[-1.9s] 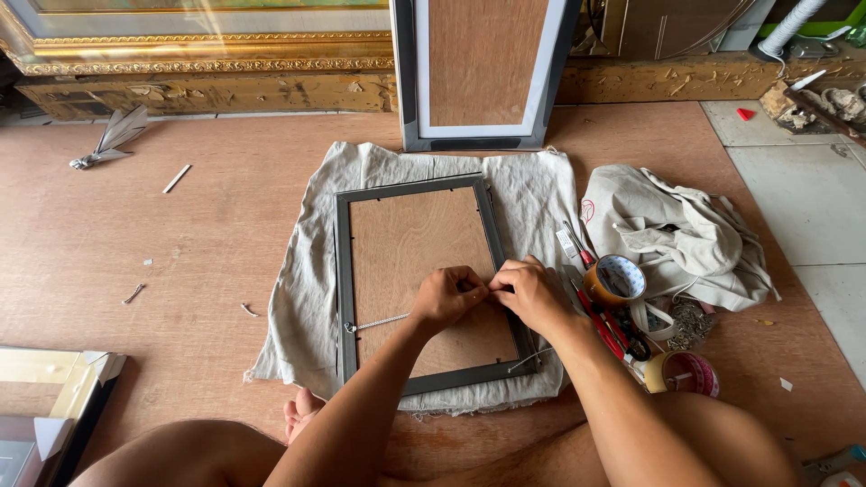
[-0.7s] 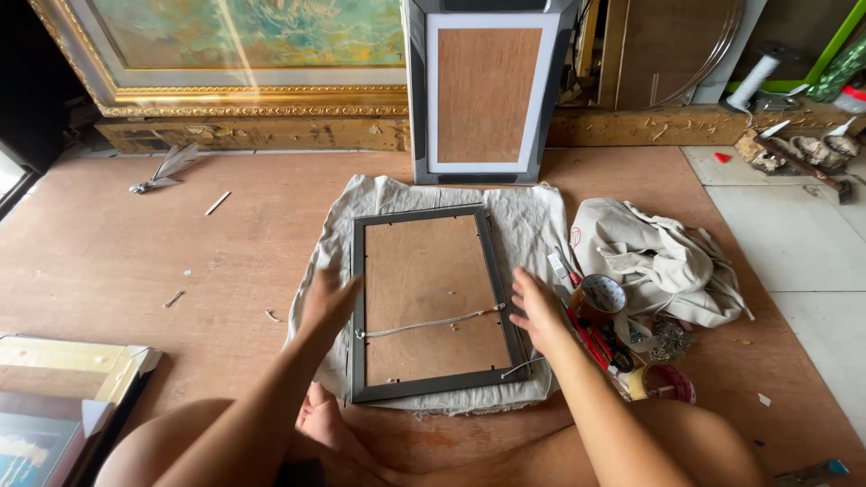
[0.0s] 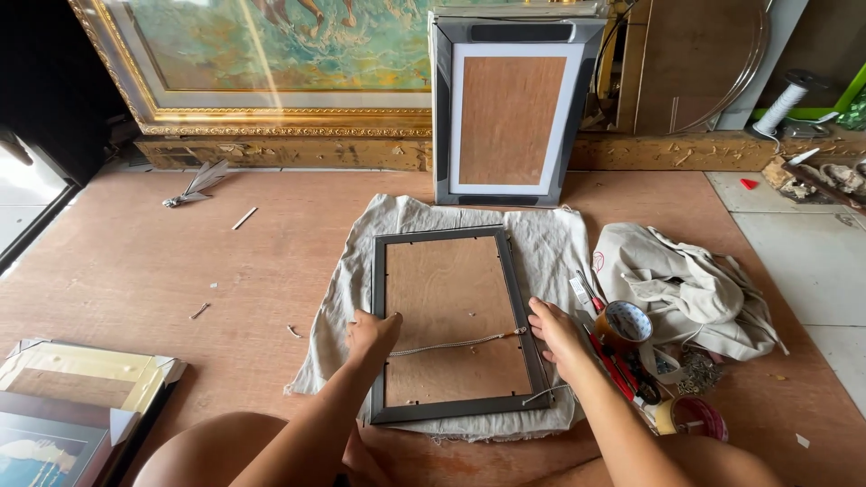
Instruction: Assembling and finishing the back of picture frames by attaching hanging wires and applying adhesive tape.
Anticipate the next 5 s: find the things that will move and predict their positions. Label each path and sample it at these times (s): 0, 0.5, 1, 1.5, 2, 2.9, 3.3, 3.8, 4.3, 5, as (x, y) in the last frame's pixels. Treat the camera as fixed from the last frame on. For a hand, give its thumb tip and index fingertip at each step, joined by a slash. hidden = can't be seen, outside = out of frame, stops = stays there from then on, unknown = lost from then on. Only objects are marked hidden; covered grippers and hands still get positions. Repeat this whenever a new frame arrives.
black picture frame with hanging cord: (451, 322) (463, 325) (472, 255) (487, 290) (427, 254) (279, 243) (234, 241) (231, 246) (244, 246) (244, 246)
left hand: (395, 318)/(367, 322) (395, 297)/(383, 317) (342, 245)/(384, 246) (396, 262)/(407, 267) (402, 294)/(415, 290) (291, 238)/(274, 250) (251, 206)/(246, 223) (247, 209)/(250, 225) (309, 235)/(320, 240) (422, 284)/(410, 267)
right hand: (532, 296)/(536, 301) (539, 285)/(539, 297) (628, 282)/(586, 253) (588, 294)/(598, 281) (548, 280)/(510, 288) (361, 243)/(355, 254) (316, 249)/(319, 260) (297, 238)/(312, 249) (345, 260)/(362, 259) (584, 287)/(557, 309)

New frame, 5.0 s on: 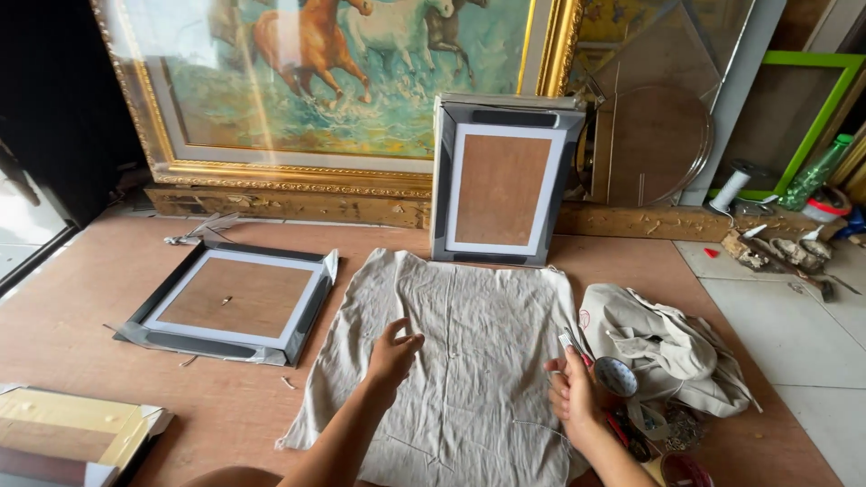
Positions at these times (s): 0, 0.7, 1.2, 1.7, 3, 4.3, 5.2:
black picture frame with plywood backing: (501, 188) (501, 188) (501, 188) (496, 192) (512, 256) (453, 360) (449, 362)
left hand: (419, 340)/(407, 323) (330, 267)/(356, 255) (326, 275)/(356, 255) (330, 268)/(359, 253) (332, 290)/(356, 283) (386, 370)/(381, 382) (394, 370)/(375, 380)
right hand: (571, 347)/(547, 369) (503, 327)/(502, 308) (483, 160)/(494, 116) (489, 150)/(491, 104) (479, 263)/(459, 234) (507, 393)/(512, 379) (517, 400)/(527, 389)

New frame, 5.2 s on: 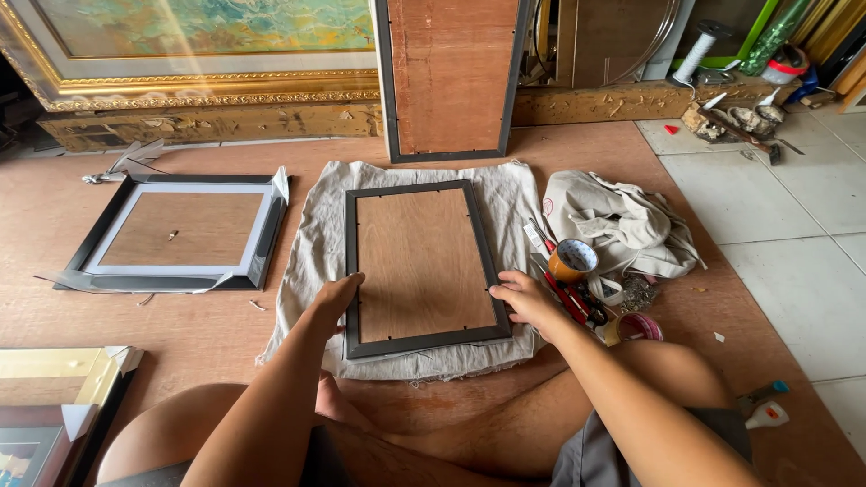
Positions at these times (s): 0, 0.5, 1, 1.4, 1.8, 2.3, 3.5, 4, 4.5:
brown packing tape roll: (572, 260) (572, 260) (582, 251) (701, 277) (713, 284) stops
left hand: (363, 278)/(347, 291) (410, 261)/(403, 244) (552, 288)/(550, 290) (616, 291)/(625, 272) (620, 290)/(617, 288) (632, 303)/(610, 295) (608, 271)/(610, 263) (609, 275)/(612, 280) (604, 292)/(617, 269)
right hand: (490, 289)/(500, 277) (585, 219)/(584, 211) (582, 271)/(577, 257) (698, 287)/(691, 291) (649, 299)/(655, 287) (653, 302)/(652, 290) (651, 278)/(653, 285) (645, 286)/(643, 288) (640, 282)/(646, 285)

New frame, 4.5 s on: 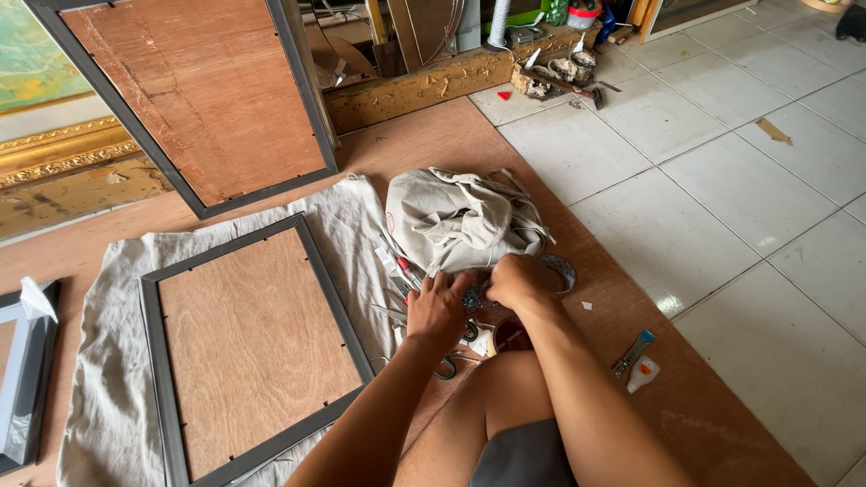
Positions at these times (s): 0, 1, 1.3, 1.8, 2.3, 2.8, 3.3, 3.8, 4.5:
right hand: (492, 290)/(501, 289) (484, 272)/(481, 279) (481, 279)/(478, 284) (488, 251)/(499, 275) (473, 271)/(482, 283) (475, 282)/(480, 279) (504, 291)/(511, 301) (499, 292)/(503, 285) (507, 283)/(506, 280)

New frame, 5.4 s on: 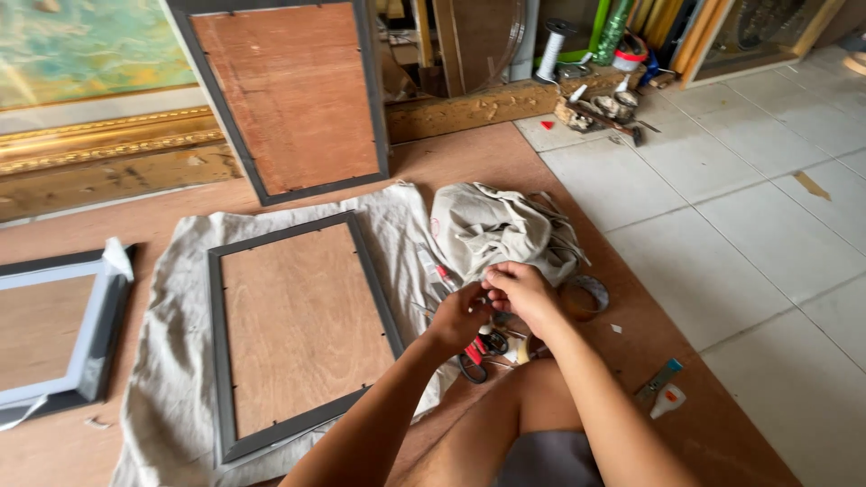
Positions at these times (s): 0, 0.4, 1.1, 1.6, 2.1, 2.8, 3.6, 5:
left hand: (492, 309)/(497, 293) (269, 335)/(320, 331) (227, 356)/(222, 361) (243, 333)/(249, 335) (275, 308)/(326, 313) (308, 318)/(338, 320) (334, 333)/(334, 335) (335, 341)/(336, 334)
right hand: (486, 273)/(485, 272) (269, 359)/(258, 351) (370, 316)/(375, 315) (366, 316)/(371, 308) (335, 334)/(326, 326) (328, 333)/(326, 331) (338, 331)/(329, 325) (337, 335)/(331, 330)

